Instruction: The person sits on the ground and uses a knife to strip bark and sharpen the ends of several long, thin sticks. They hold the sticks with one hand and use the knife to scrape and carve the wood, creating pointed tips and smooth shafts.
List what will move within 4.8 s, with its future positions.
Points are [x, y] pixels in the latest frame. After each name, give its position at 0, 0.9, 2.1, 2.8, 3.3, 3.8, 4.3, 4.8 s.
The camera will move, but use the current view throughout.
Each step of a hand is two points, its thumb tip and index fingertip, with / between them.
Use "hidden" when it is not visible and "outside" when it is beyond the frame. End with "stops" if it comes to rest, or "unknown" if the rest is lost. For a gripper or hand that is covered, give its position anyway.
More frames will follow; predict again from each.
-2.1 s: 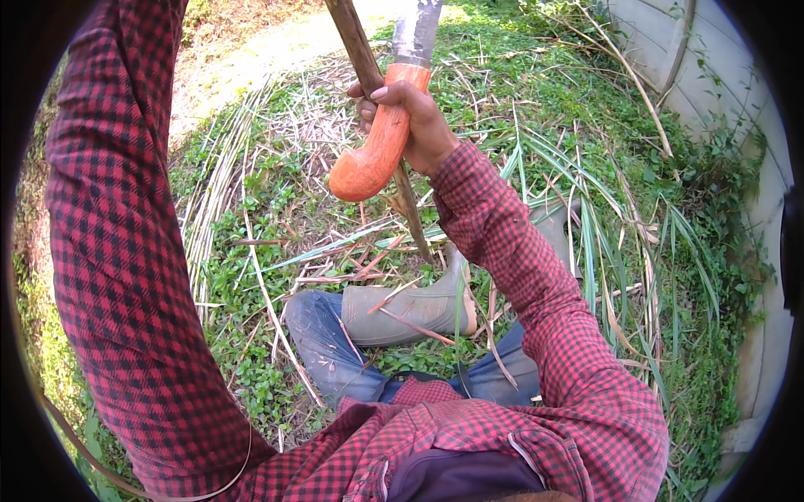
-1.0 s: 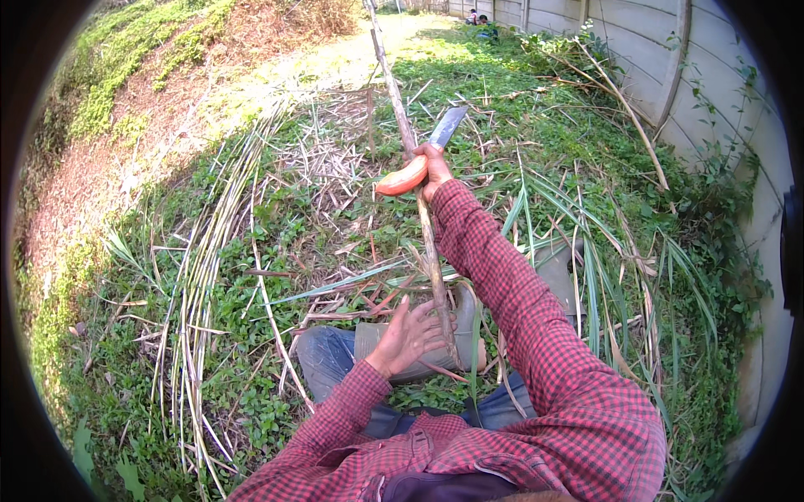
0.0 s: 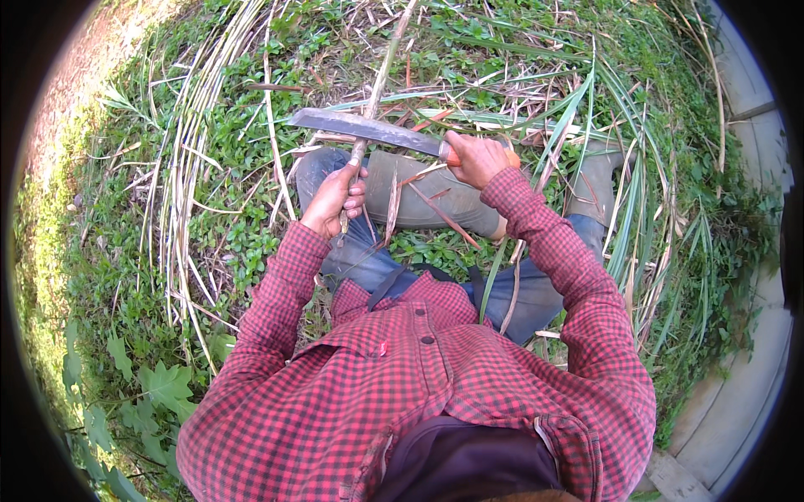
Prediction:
machete with orange handle: [396, 137] [436, 84] [368, 152] [388, 175] [441, 84] [446, 70] [374, 144] [398, 111]
long cane stalk with dry sheaths: [381, 78] [378, 104] [331, 153] [387, 104] [373, 107] [382, 103] [362, 98] [353, 116]
left hand: [355, 163]/[364, 175] [359, 201]/[369, 207] [322, 219]/[327, 220] [359, 220]/[373, 232] [347, 192]/[368, 194] [363, 206]/[361, 202] [326, 220]/[310, 209] [331, 216]/[327, 205]
right hand: [457, 157]/[459, 138] [450, 108]/[453, 102] [378, 199]/[380, 193] [410, 214]/[411, 207] [450, 116]/[451, 108] [452, 83]/[457, 88] [392, 157]/[397, 154] [401, 130]/[403, 133]

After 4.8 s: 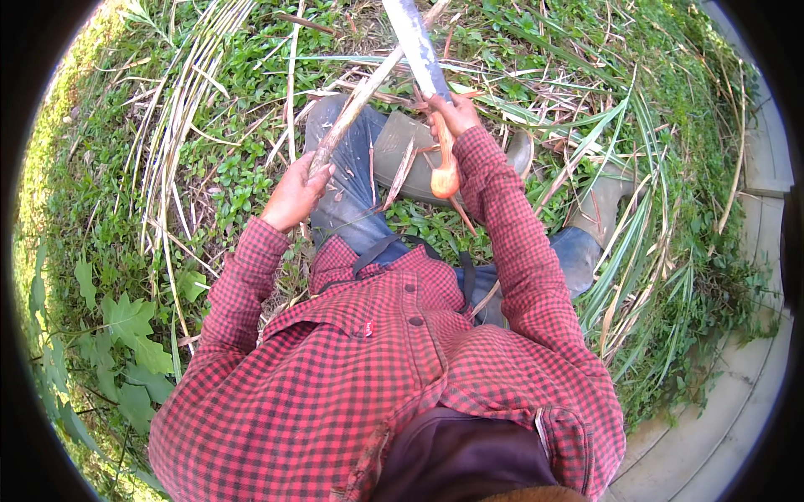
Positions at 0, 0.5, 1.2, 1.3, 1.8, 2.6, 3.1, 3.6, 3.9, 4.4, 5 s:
machete with orange handle: [428, 78] [432, 71] [476, 184] [513, 166] [570, 192] [559, 214] [582, 168] [604, 206] [594, 309] [548, 381] [611, 365]
long cane stalk with dry sheaths: [383, 70] [382, 74] [462, 120] [491, 117] [535, 180] [525, 206] [552, 65] [598, 73] [604, 106] [595, 94] [664, 19]
left hand: [334, 168]/[331, 156] [332, 175]/[337, 172] [436, 217]/[433, 217] [470, 229]/[468, 227] [518, 262]/[530, 260] [515, 268]/[522, 277] [510, 272]/[508, 282] [526, 255]/[525, 255] [568, 85]/[554, 91] [582, 91]/[578, 102] [702, 36]/[693, 52]
right hand: [427, 98]/[426, 101] [424, 91]/[426, 95] [488, 201]/[498, 199] [521, 192]/[530, 195] [561, 214]/[570, 219] [556, 241]/[564, 243] [570, 184]/[568, 176] [578, 213]/[587, 208] [560, 323]/[574, 314] [511, 388]/[530, 383] [580, 360]/[593, 356]

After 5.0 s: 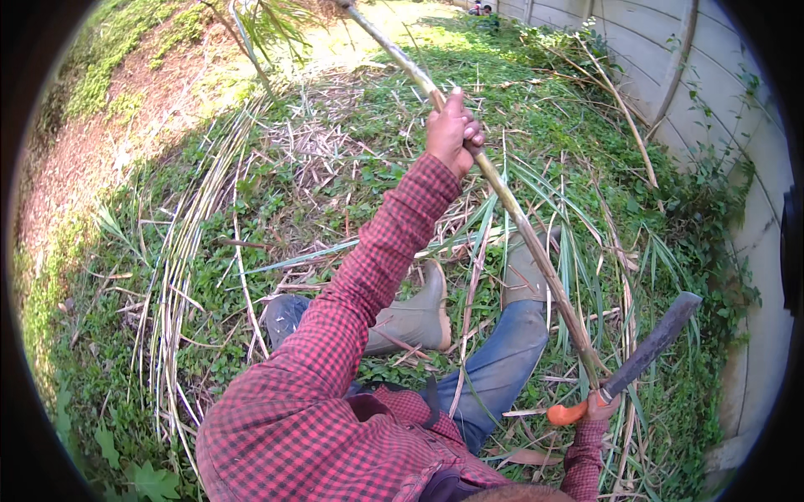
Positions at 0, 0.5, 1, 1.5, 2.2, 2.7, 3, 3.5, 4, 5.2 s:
machete with orange handle: [626, 374] [631, 244] [542, 167] [459, 267] [473, 248] [474, 225] [513, 199] [559, 168] [554, 172] [425, 290]
long cane stalk with dry sheaths: [440, 103] [493, 92] [352, 134] [352, 287] [367, 289] [353, 277] [352, 272] [362, 258] [332, 239] [310, 309]
left hand: [456, 89]/[458, 109] outside [275, 103]/[293, 119] [374, 259]/[380, 258] [366, 296]/[357, 291] [319, 313]/[307, 314] [289, 335]/[274, 339] [270, 341]/[255, 349] [275, 308]/[260, 316] [289, 316]/[270, 296]
right hand: [593, 394]/[604, 382] [594, 260]/[600, 247] [524, 185]/[531, 178] [463, 294]/[469, 266] [470, 269]/[474, 255] [498, 244]/[498, 223] [536, 217]/[539, 201] [559, 187]/[565, 176] [554, 195]/[561, 182] [445, 310]/[446, 295]

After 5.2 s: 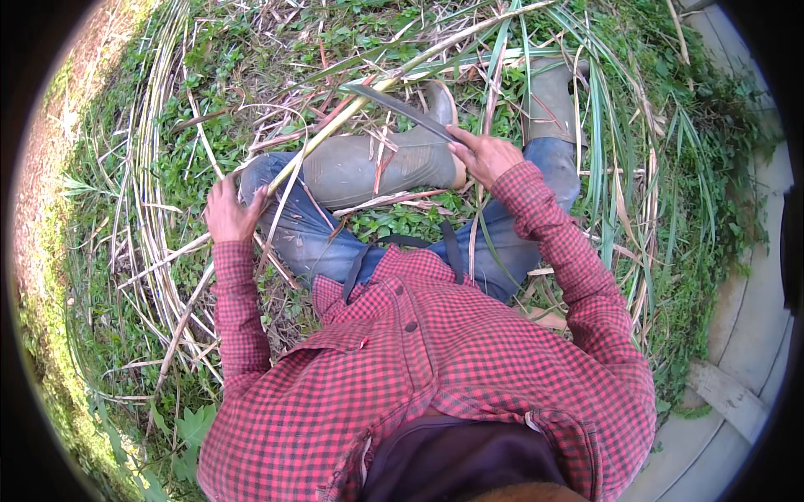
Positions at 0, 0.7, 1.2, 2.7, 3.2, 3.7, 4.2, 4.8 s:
machete with orange handle: [427, 122] [441, 95] [405, 130] [451, 84] [451, 19] [474, 2] [420, 89] [370, 125]
long cane stalk with dry sheaths: [286, 172] [294, 169] [291, 178] [294, 188] [225, 104] [261, 96] [286, 154] [235, 180]
left hand: [263, 188]/[236, 174] [254, 219]/[245, 215] [262, 220]/[249, 223] [268, 229]/[253, 231] [188, 161]/[174, 174] [261, 104]/[241, 117] [237, 195]/[225, 195] [169, 262]/[171, 246]
right hand: [456, 146]/[455, 126] [452, 121]/[450, 99] [428, 146]/[420, 121] [474, 98]/[475, 82] [461, 52]/[468, 28] [488, 37]/[494, 22] [444, 112]/[444, 97] [397, 156]/[393, 132]

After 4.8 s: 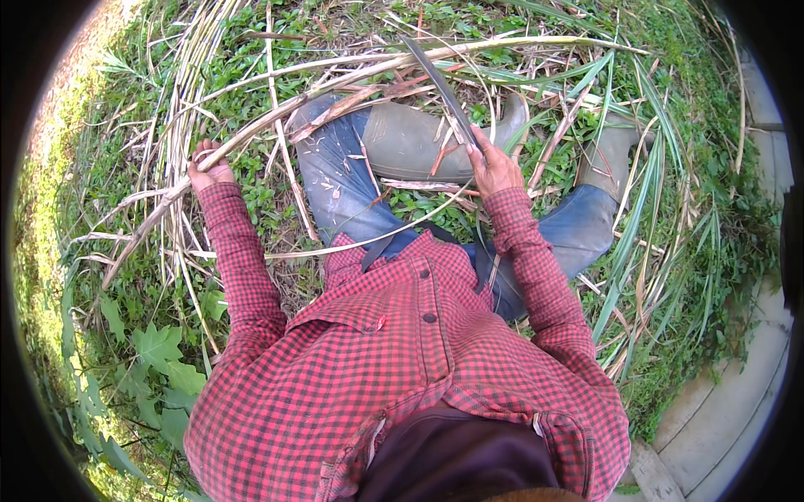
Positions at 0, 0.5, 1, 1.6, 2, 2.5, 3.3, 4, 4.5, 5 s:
machete with orange handle: [456, 110] [475, 82] [533, 79] [617, 113] [532, 96] [555, 72] [613, 121] [523, 122] [556, 7] [609, 45]
long cane stalk with dry sheaths: [289, 107] [360, 47] [366, 51] [366, 37] [374, 55] [357, 66] [360, 44] outside outside outside
left hand: [189, 165]/[197, 149] [279, 49]/[287, 54] [252, 59]/[267, 68] [218, 61]/[237, 66] [246, 65]/[261, 75] [194, 101]/[211, 107] [198, 90]/[210, 95] unknown
right hand: [470, 151]/[474, 127] [489, 126]/[498, 97] [546, 117]/[553, 96] [620, 135]/[624, 129] [540, 115]/[566, 117] [555, 87]/[577, 96] [623, 143]/[641, 154] [515, 149]/[489, 165] [557, 46]/[567, 55] [598, 66]/[600, 86]

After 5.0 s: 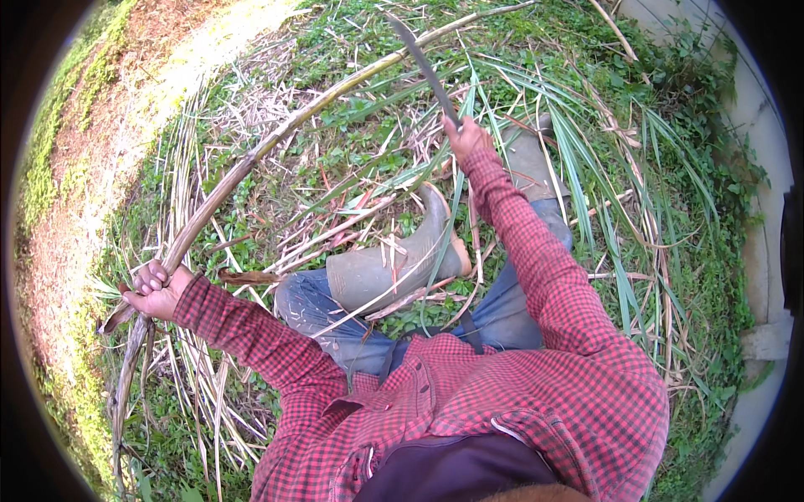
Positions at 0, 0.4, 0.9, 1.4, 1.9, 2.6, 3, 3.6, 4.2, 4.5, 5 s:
machete with orange handle: [440, 93] [478, 106] [452, 181] [436, 181] [439, 217] [444, 210] [439, 201] [468, 180] [503, 161] [503, 148] [497, 171]
long cane stalk with dry sheaths: [249, 161] [289, 182] [294, 149] [326, 214] [371, 235] [355, 272] [336, 251] [335, 256] [359, 280] [345, 274] [357, 278]
left hand: [123, 293]/[123, 281] [168, 271]/[173, 259] [197, 207]/[211, 199] [386, 275]/[376, 258] [341, 268]/[346, 286] [351, 297]/[342, 293] [335, 279]/[329, 282] [336, 280]/[328, 283] [352, 308]/[345, 303] [339, 307]/[334, 300] [343, 309]/[334, 301]
right hand: [444, 119]/[462, 128] [475, 124]/[495, 139] [452, 196]/[464, 212] [429, 204]/[440, 210] [432, 223]/[440, 235] [467, 226]/[488, 216] [455, 219]/[478, 211] [477, 195]/[498, 192] [507, 182]/[529, 185] [508, 163]/[530, 168] [510, 172]/[531, 170]

